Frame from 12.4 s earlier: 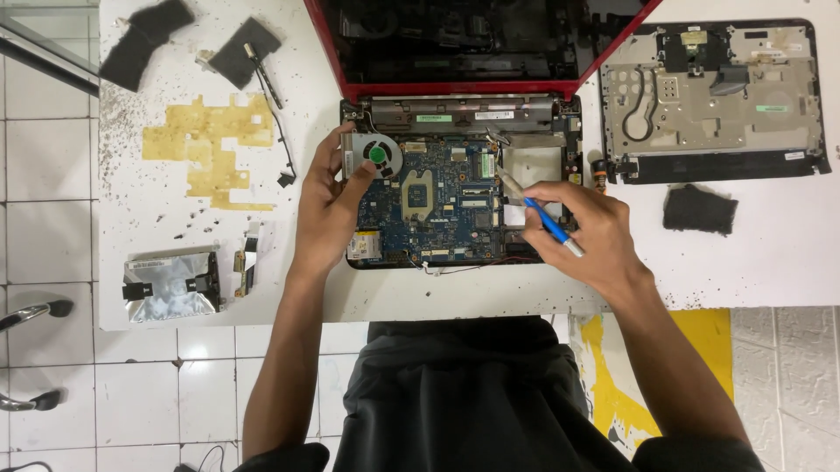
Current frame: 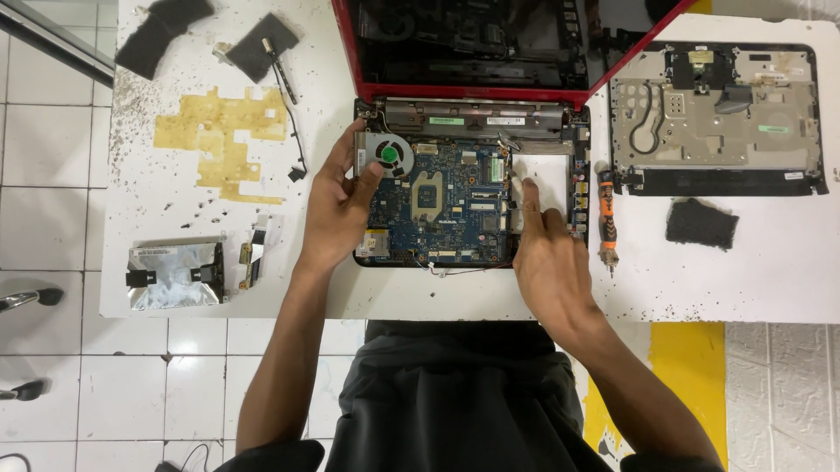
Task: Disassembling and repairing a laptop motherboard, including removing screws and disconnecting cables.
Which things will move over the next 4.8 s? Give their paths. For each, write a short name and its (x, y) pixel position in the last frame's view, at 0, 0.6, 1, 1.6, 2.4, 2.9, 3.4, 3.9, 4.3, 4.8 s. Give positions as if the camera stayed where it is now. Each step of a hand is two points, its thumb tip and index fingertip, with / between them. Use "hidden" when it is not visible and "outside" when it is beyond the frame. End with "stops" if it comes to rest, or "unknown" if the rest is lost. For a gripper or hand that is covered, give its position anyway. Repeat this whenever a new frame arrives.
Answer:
blue-handled craft knife: (521, 187) (517, 185) (517, 187) (659, 228) (643, 245) stops
laptop display cable: (507, 140) (507, 140) (507, 140) (507, 140) (507, 139) (511, 141) (509, 160) (504, 164) (499, 157) (504, 149)
left hand: (374, 165)/(362, 125) (371, 166)/(360, 126) (369, 170)/(359, 129) (383, 164)/(361, 120) (367, 162)/(352, 123) (376, 176)/(360, 135) (430, 165)/(424, 135) (472, 174)/(485, 146) (469, 173)/(483, 150) (465, 174)/(483, 152)
right hand: (538, 239)/(532, 185) (535, 237)/(527, 183) (535, 227)/(528, 186) (655, 233)/(669, 215) (512, 139)/(508, 121) (520, 155)/(512, 149) (510, 172)/(511, 161) (503, 174)/(507, 154) (506, 174)/(509, 158) (514, 163)/(519, 155)

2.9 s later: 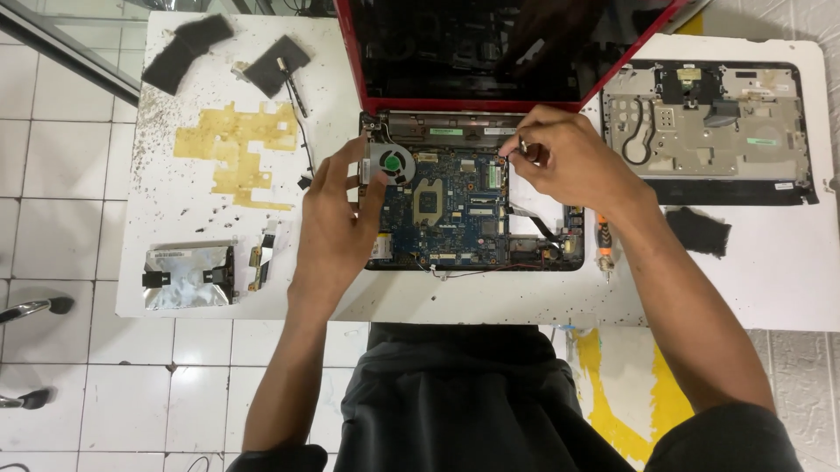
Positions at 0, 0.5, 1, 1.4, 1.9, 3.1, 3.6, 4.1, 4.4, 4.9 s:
laptop display cable: (509, 149) (508, 168) (504, 172) (499, 165) (503, 158) (505, 144) (499, 144) (494, 143) (500, 137) (499, 156)
left hand: (382, 178)/(368, 140) (432, 170)/(427, 141) (473, 181)/(485, 153) (470, 179)/(483, 158) (466, 181)/(483, 159) (473, 175)/(482, 151) (465, 177)/(479, 157) stops
right hand: (518, 162)/(510, 156) (509, 178)/(510, 168) (502, 180)/(506, 162) (505, 181)/(508, 165) (512, 170)/(517, 162) (528, 165)/(513, 174) (516, 167)/(514, 174) (516, 161)/(513, 170) (515, 161)/(515, 172) (518, 181)/(522, 171)

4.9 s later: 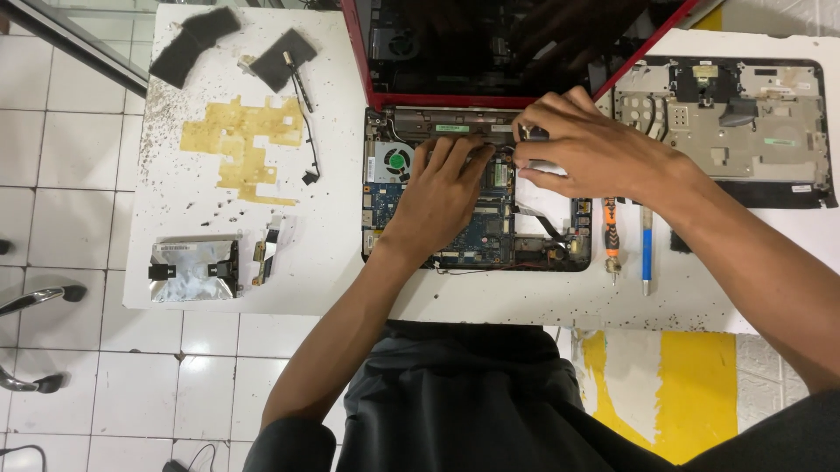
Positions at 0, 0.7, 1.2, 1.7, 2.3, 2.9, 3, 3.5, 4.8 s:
blue-handled craft knife: (646, 248) (646, 248) (646, 248) (646, 248) (632, 197) (535, 188) (531, 187) (522, 189) (665, 212)
left hand: (473, 175)/(489, 148) (475, 176)/(487, 153) (474, 175)/(489, 154) (479, 192)/(514, 165) (477, 189)/(509, 161) (483, 185)/(504, 169) (482, 185)/(504, 169) (482, 186)/(502, 170) (436, 166)/(415, 138)
right hand: (526, 177)/(530, 167) (518, 178)/(522, 174) (524, 171)/(528, 174) (645, 215)/(680, 246) (621, 194)/(610, 194) (548, 198)/(554, 206) (544, 195)/(550, 204) (538, 207)/(542, 214) (650, 219)/(660, 228)

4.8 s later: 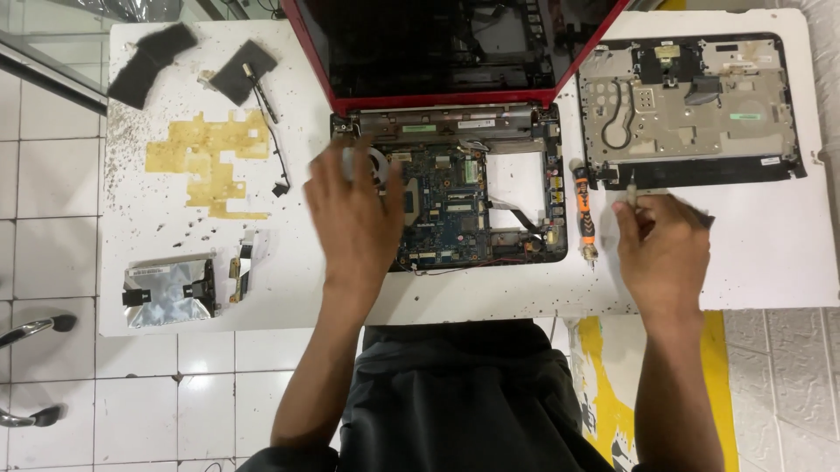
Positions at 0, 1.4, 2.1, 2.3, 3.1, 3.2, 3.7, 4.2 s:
blue-handled craft knife: (631, 197) (606, 240) stops
orange and black screwdriver: (584, 212) hidden (568, 159) (530, 154) (516, 155) (510, 161) (483, 167) (480, 170)
left hand: (398, 169)/(374, 142) (335, 182)/(335, 183) (333, 183)/(336, 178) (329, 184)/(331, 179) stops
right hand: (619, 205)/(630, 212) (536, 175)/(538, 184) (559, 167)/(559, 164) (519, 162)/(527, 155) (505, 161)/(517, 160) (496, 165)/(509, 159) (498, 139)/(543, 154) (511, 171)/(511, 154)

